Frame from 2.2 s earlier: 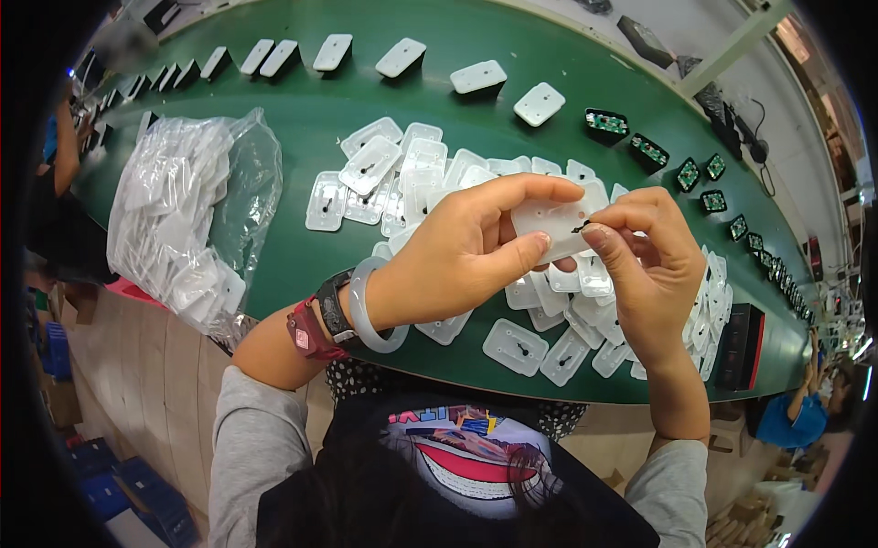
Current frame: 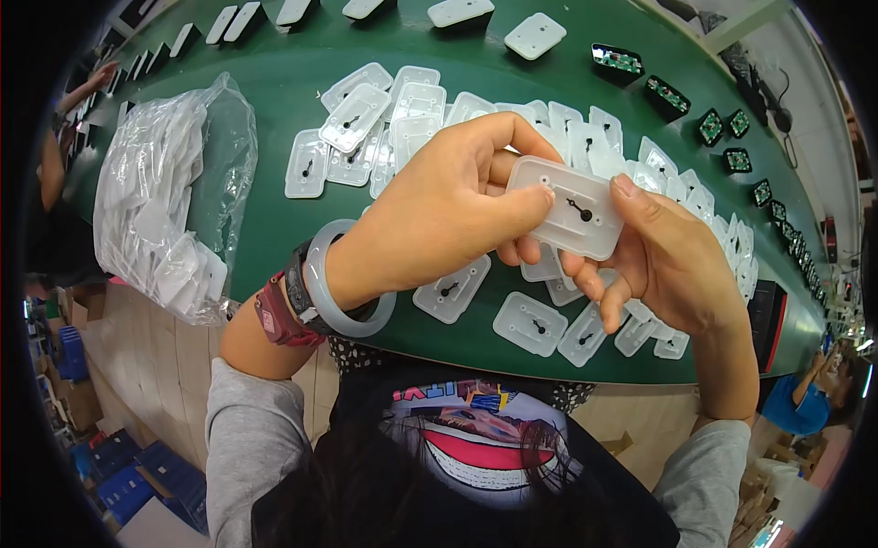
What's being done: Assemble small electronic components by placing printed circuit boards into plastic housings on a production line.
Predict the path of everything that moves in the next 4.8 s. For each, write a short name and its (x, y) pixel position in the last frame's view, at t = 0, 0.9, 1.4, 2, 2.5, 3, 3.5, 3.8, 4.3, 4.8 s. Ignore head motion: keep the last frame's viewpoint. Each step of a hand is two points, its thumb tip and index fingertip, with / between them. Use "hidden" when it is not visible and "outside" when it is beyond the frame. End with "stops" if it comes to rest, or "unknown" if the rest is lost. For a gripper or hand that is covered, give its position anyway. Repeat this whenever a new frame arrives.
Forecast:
translucent white plastic cover: (565, 207) (623, 51) (608, 53) (599, 62) (589, 59) (585, 55) (579, 54) (581, 53) (571, 47) (568, 37)
black housing with circuit board: (617, 63) (617, 63) (617, 63) (599, 71) (591, 70) (590, 62) (586, 62) (588, 62) (579, 56) (572, 47)
left hand: (546, 211)/(550, 183) (531, 190)/(551, 97) (533, 196)/(558, 105) (534, 200)/(565, 133) (540, 188)/(573, 139) (577, 103)/(579, 100) (568, 102)/(572, 99) (562, 98)/(567, 97) (552, 94)/(560, 95) (556, 83)/(561, 83)
right hand: (622, 172)/(558, 218) (640, 70)/(618, 33) (629, 71)/(605, 40) (632, 75)/(594, 48) (623, 72)/(580, 48) (610, 66)/(572, 46) (596, 56)/(570, 43) (591, 44)/(573, 34) (580, 32)/(566, 30) (748, 140)/(733, 121)

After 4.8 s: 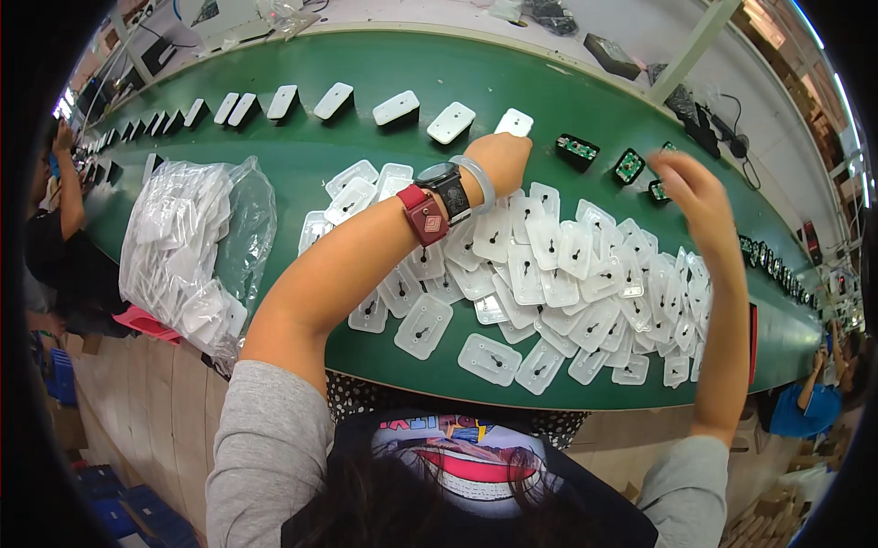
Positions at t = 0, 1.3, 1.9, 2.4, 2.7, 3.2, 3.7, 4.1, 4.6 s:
translucent white plastic cover: (513, 126) (492, 126) stops
translucent white plastic cover: hidden hidden hidden hidden hidden (294, 211) (500, 222) (513, 263) (500, 263)
black housing with circuit board: (514, 134) (490, 139) stops
small black rubber plug: hidden hidden hidden hidden hidden hidden (597, 237) (540, 256) hidden
clear plastic bag of white covers: (195, 253) (193, 237) (188, 238) (194, 239) (207, 240) stops
left hand: (509, 165)/(514, 164) (241, 222)/(218, 191) (225, 203)/(215, 193) (269, 227)/(255, 195) (279, 192)/(303, 167) (282, 232)/(304, 197) (480, 229)/(490, 197) (495, 263)/(514, 246) (499, 271)/(517, 248)
right hand: (669, 176)/(658, 164) (740, 348)/(741, 346) (755, 343)/(756, 341) (775, 324)/(773, 324) (748, 288)/(743, 280) (666, 259)/(654, 256) (607, 253)/(601, 244) (554, 270)/(551, 257) (532, 280)/(524, 268)

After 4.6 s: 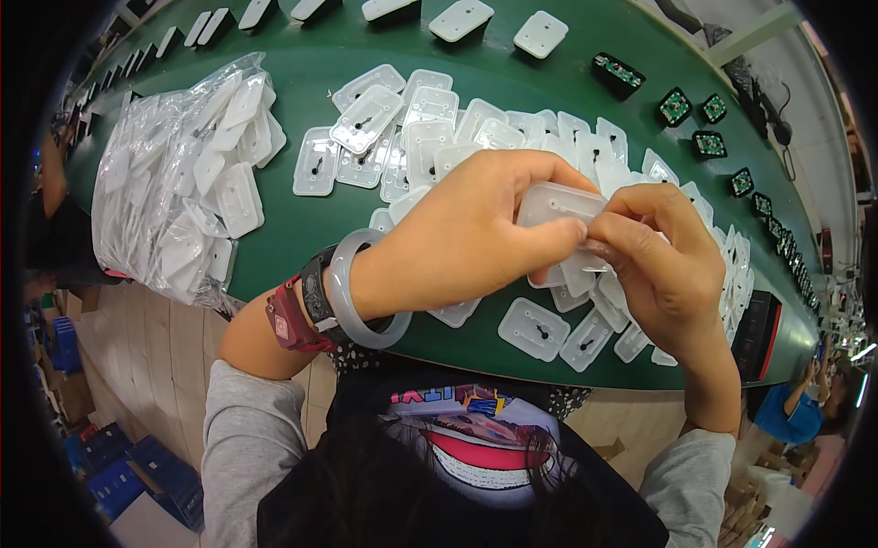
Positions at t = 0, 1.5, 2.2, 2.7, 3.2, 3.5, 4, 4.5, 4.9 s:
translucent white plastic cover: (565, 216) (579, 255) (586, 255) (585, 238) (616, 115) (604, 40) (588, 42) (534, 80) (571, 114)
black housing with circuit board: (617, 74) (617, 74) (617, 74) (617, 74) (617, 74) (617, 74) (585, 57) (533, 95) (566, 93)
small black rubber plug: hidden (583, 255) (595, 258) (585, 239) hidden hidden hidden (581, 123) hidden
left hand: (569, 231)/(588, 198) (560, 290)/(576, 223) (570, 290)/(574, 220) (566, 274)/(571, 210) (551, 209)/(606, 156) (559, 229)/(618, 153) (566, 236)/(618, 156) (552, 117)/(545, 90) (558, 148)/(560, 96)
right hand: (601, 243)/(597, 228) (591, 269)/(583, 268) (638, 240)/(614, 254) (587, 250)/(577, 256) (635, 157)/(615, 128) (607, 61)/(621, 46) (600, 65)/(614, 51) (576, 158)/(570, 74) (584, 163)/(581, 96)

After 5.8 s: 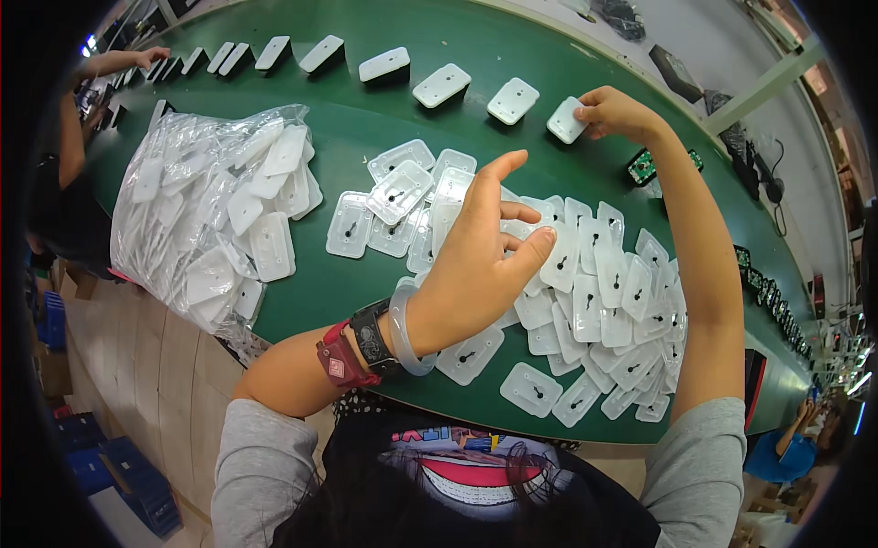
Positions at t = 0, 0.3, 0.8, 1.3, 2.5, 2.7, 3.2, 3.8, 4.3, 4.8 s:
translucent white plastic cover: (272, 247) (272, 247) (272, 247) (271, 235) (591, 248) (585, 280) (583, 285) (584, 281) (584, 289) (580, 299)
small black rubber plug: hidden hidden hidden hidden (699, 292) (641, 296) (596, 284) (596, 282) (589, 285) (582, 298)
left hand: (543, 238)/(518, 168) (549, 238)/(532, 174) (556, 270)/(568, 219) (285, 252)/(262, 228) (570, 279)/(583, 236) (576, 300)/(590, 253) (572, 322)/(587, 261) (574, 319)/(588, 263) (569, 305)/(581, 265) (564, 312)/(575, 278)
right hand: (575, 115)/(569, 118) (595, 111)/(593, 105) (745, 385)/(741, 388) (735, 386)/(733, 380) (705, 301)/(704, 287) (652, 302)/(655, 290) (606, 299)/(610, 291) (603, 297)/(611, 286) (594, 293)/(601, 292) (583, 303)/(591, 307)

